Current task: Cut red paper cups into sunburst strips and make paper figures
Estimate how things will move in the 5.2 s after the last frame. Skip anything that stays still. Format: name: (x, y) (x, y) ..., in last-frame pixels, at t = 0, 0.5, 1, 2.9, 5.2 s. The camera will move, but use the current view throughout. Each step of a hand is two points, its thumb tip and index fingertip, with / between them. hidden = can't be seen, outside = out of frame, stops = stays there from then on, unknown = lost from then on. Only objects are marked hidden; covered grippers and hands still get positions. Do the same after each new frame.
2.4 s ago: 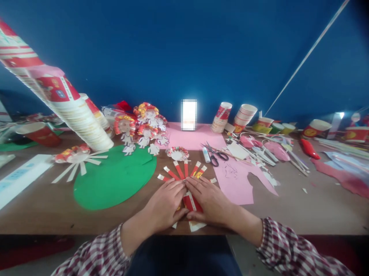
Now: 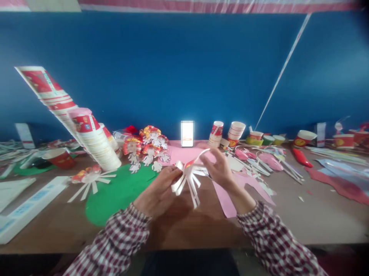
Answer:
red and white paper cup cut into sunburst strips: (188, 169) (187, 161) (194, 169) (183, 161) (191, 169)

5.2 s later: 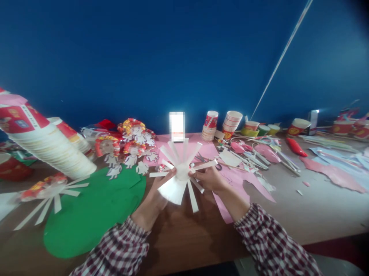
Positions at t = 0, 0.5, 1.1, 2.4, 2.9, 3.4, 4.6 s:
red and white paper cup cut into sunburst strips: (183, 172) (184, 172) (183, 171) (181, 170) (183, 172) (183, 170) (179, 162)
right hand: (188, 173)/(188, 173) (191, 166)/(190, 168) (190, 172)/(187, 168) (187, 172)/(187, 178) (191, 176)/(191, 173) (190, 170)/(189, 173) (193, 163)/(196, 160)

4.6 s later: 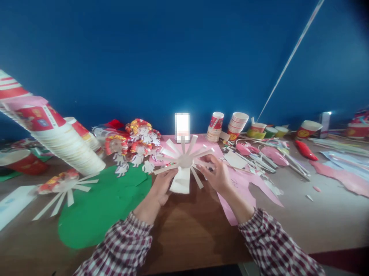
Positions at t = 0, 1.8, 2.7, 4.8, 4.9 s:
red and white paper cup cut into sunburst strips: (185, 162) hidden (185, 161) (177, 164) (177, 164)

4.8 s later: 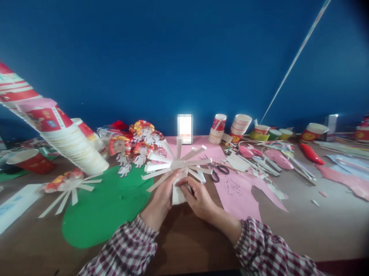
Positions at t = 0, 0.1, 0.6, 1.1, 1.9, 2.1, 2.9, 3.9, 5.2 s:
red and white paper cup cut into sunburst strips: (179, 166) (179, 166) (176, 167) (174, 166) (176, 167) (183, 169) (188, 166) stops
right hand: (182, 187)/(177, 186) (183, 187)/(178, 186) (181, 188)/(178, 190) (183, 188)/(184, 186) (181, 184)/(180, 174) (188, 174)/(186, 175) (192, 172)/(192, 174) (191, 172)/(191, 175) (193, 172)/(194, 178)

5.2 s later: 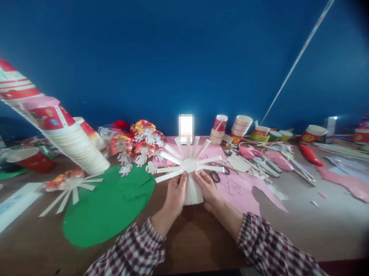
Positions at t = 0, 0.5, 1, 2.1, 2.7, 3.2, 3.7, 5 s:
red and white paper cup cut into sunburst strips: (190, 166) (185, 171) (185, 169) (179, 170) (177, 170) (176, 168) (174, 169) (177, 166)
left hand: (188, 172)/(193, 174) (190, 172)/(188, 172) (190, 173)/(190, 172) (186, 170)/(185, 170) (184, 168)/(182, 171) (184, 166)/(183, 172) (182, 166)/(181, 170) unknown
right hand: (195, 172)/(195, 178) (189, 175)/(191, 182) (190, 175)/(192, 180) (185, 182)/(190, 190) (184, 182)/(187, 191) (185, 181)/(187, 190) (184, 181)/(186, 191) (188, 180)/(191, 189)

